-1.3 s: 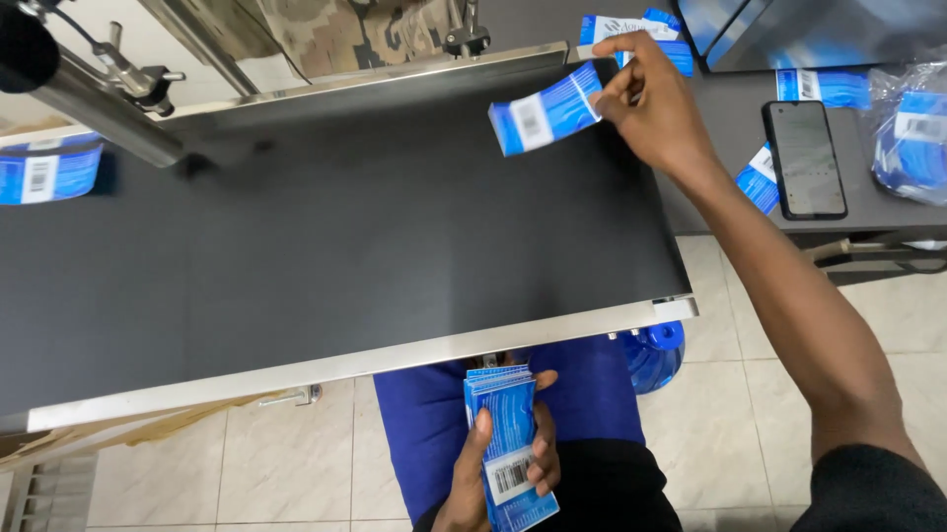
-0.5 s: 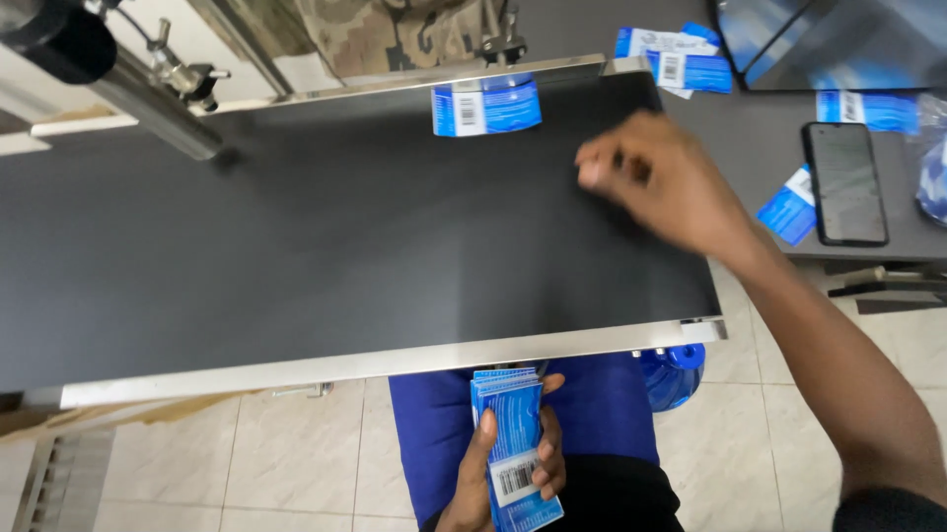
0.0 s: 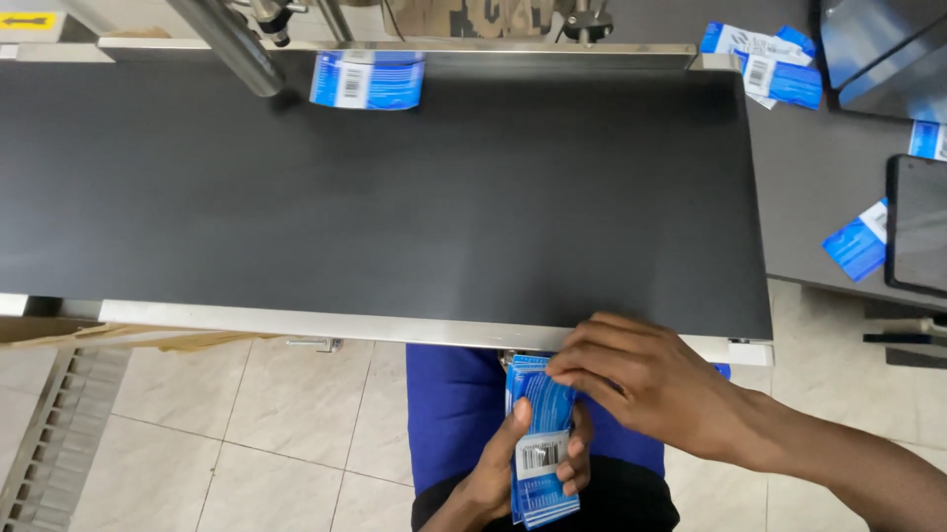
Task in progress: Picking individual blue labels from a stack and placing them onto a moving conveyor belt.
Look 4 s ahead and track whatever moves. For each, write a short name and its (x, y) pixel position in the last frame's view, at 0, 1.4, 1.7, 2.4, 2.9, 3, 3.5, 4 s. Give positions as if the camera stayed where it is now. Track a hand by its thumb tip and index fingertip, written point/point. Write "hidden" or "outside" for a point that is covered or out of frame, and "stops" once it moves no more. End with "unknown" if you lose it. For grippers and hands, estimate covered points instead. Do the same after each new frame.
blue barcode label: hidden (671, 89) (111, 82) (111, 82) (111, 82) (111, 82) hidden hidden
blue barcode label: hidden hidden hidden hidden (622, 190) (655, 125) (660, 90) (579, 93)
left hand: (528, 401)/(578, 434) (528, 401)/(597, 383) (524, 400)/(595, 379) (529, 408)/(578, 432) (533, 410)/(601, 388) (535, 409)/(602, 388) (532, 404)/(598, 381) (523, 399)/(589, 377)
right hand: (560, 377)/(551, 375) (716, 73)/(718, 63) (654, 161)/(655, 158) (558, 388)/(555, 384) (666, 168)/(686, 130) (703, 117)/(725, 100) (702, 79)/(712, 66) (668, 150)/(671, 151)

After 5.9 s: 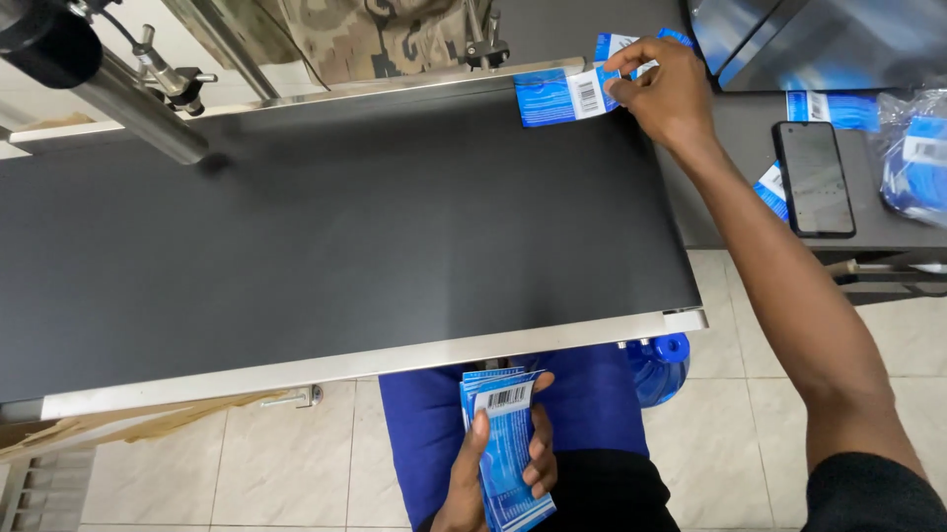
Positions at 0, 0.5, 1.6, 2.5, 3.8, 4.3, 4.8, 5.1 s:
stack of blue labels: (506, 448) (511, 447) (518, 450) (517, 426) (547, 441) (526, 455) stops
blue barcode label: (567, 96) (452, 117) (452, 117) hidden hidden hidden hidden hidden
blue barcode label: hidden hidden (544, 215) (449, 113) hidden hidden hidden hidden
blue barcode label: hidden hidden hidden hidden hidden (542, 314) (573, 103) (547, 108)
left hand: (484, 409)/(548, 377) (487, 408)/(551, 374) (500, 411)/(561, 380) (498, 393)/(559, 365) (537, 412)/(581, 422) (516, 424)/(572, 391) (524, 433)/(580, 400) (522, 427)/(578, 397)
right hand: (611, 87)/(607, 69) (555, 206)/(554, 197) (588, 184)/(584, 165) (850, 171)/(830, 136) (574, 387)/(555, 375) (572, 276)/(571, 270) (612, 85)/(604, 73) (603, 84)/(599, 82)

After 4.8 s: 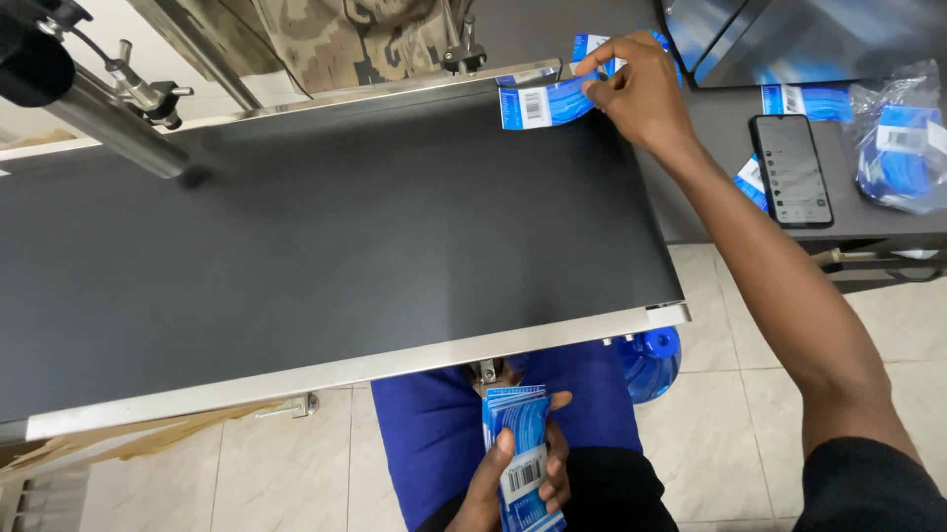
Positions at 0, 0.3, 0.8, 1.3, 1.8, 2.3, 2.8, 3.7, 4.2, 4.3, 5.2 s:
stack of blue labels: (522, 460) (520, 456) (506, 437) (506, 451) (512, 462) (513, 453) (517, 452) (525, 451) (528, 448) (527, 449) (518, 444)
blue barcode label: (550, 103) (524, 109) (332, 142) (332, 142) (332, 142) hidden hidden hidden hidden hidden hidden
blue barcode label: hidden hidden hidden (521, 321) (547, 104) (454, 123) (454, 123) (454, 123) hidden hidden hidden
blue barcode label: hidden hidden hidden hidden hidden hidden hidden (551, 103) (539, 107) (507, 117) (507, 117)
left hand: (511, 432)/(567, 397) (509, 426)/(565, 394) (481, 403)/(538, 419) (478, 414)/(555, 380) (479, 418)/(551, 391) (478, 409)/(546, 381) (483, 407)/(560, 444) (495, 409)/(569, 386) (497, 407)/(570, 380) (494, 408)/(568, 381) (483, 411)/(559, 379)
right hand: (588, 84)/(579, 73) (578, 83)/(574, 81) (512, 376)/(499, 358) (548, 270)/(542, 263) (596, 87)/(590, 87) (590, 90)/(575, 90) (504, 392)/(492, 388) (588, 74)/(591, 54) (584, 71)/(579, 67) (580, 77)/(579, 71) (549, 246)/(541, 239)

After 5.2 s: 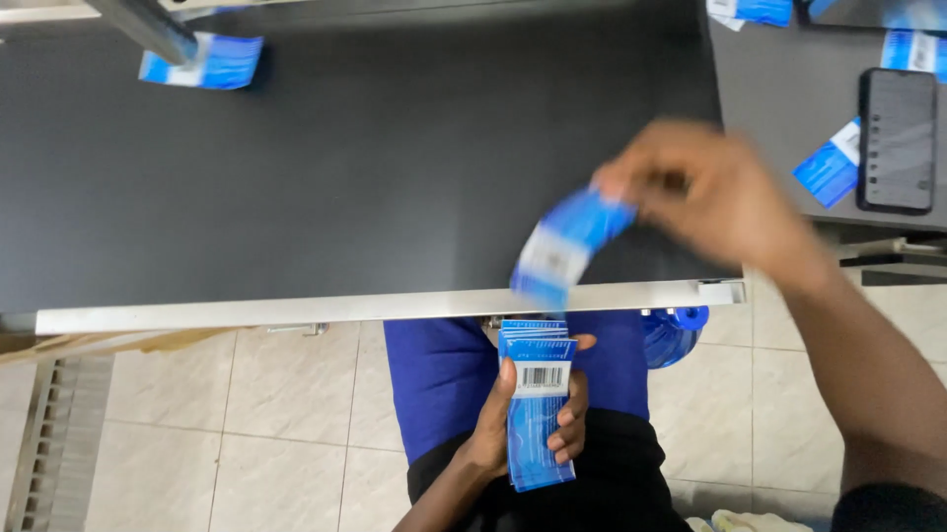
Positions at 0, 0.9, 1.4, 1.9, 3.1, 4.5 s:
stack of blue labels: (539, 403) (534, 409) (536, 401) (558, 401) (618, 344) (630, 330)
blue barcode label: (568, 244) (593, 30) (359, 38) (359, 38) hidden hidden
left hand: (507, 365)/(591, 342) (503, 365)/(585, 344) (508, 359)/(599, 347) (515, 389)/(587, 353) (580, 336)/(591, 327) (585, 316)/(584, 304)
right hand: (611, 195)/(601, 186) (673, 3)/outside (557, 358)/(523, 313) (584, 376)/(573, 352) (651, 348)/(640, 341) (658, 334)/(647, 336)

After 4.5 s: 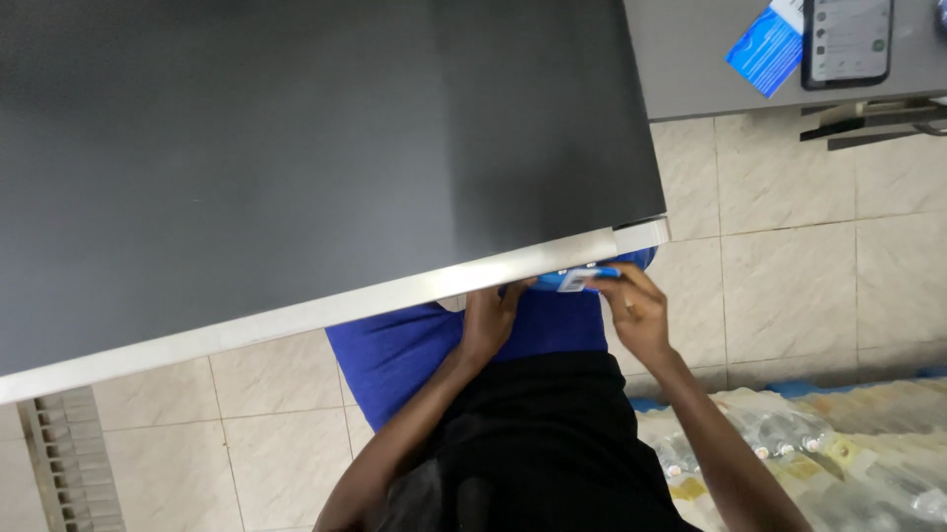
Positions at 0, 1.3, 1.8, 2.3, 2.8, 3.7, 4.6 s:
stack of blue labels: (570, 279) (560, 294) (559, 300) (561, 303) (560, 310) (552, 339) (537, 383)
left hand: (522, 271)/(520, 257) (534, 304)/(518, 275) (532, 308)/(540, 290) (533, 313)/(530, 280) (522, 313)/(527, 303) (547, 345)/(539, 323) (518, 401)/(529, 388)
right hand: (599, 279)/(586, 284) (583, 309)/(591, 277) (579, 309)/(581, 286) (585, 311)/(580, 294) (584, 312)/(576, 299) (566, 337)/(555, 334) (570, 387)/(553, 375)

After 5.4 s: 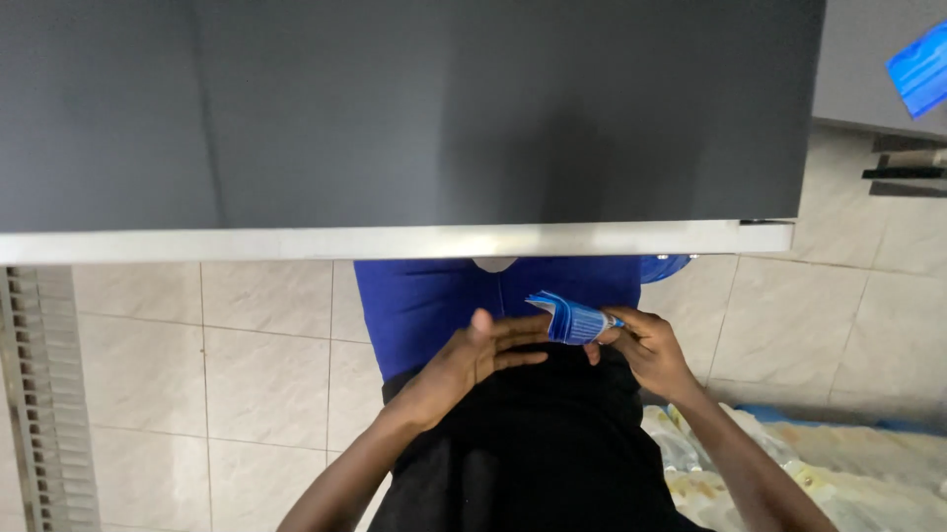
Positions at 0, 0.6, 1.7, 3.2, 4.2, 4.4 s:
stack of blue labels: (573, 319) (535, 356) (530, 355) (550, 335) (510, 315) (513, 327)
blue barcode label: hidden hidden hidden hidden (602, 104) outside
left hand: (473, 311)/(548, 322) (538, 361)/(552, 344) (506, 357)/(553, 333) (530, 334)/(553, 312) (480, 326)/(520, 278) (484, 336)/(521, 293)
right hand: (592, 331)/(584, 316) (595, 351)/(570, 326) (578, 348)/(567, 304) outside (689, 76)/outside outside

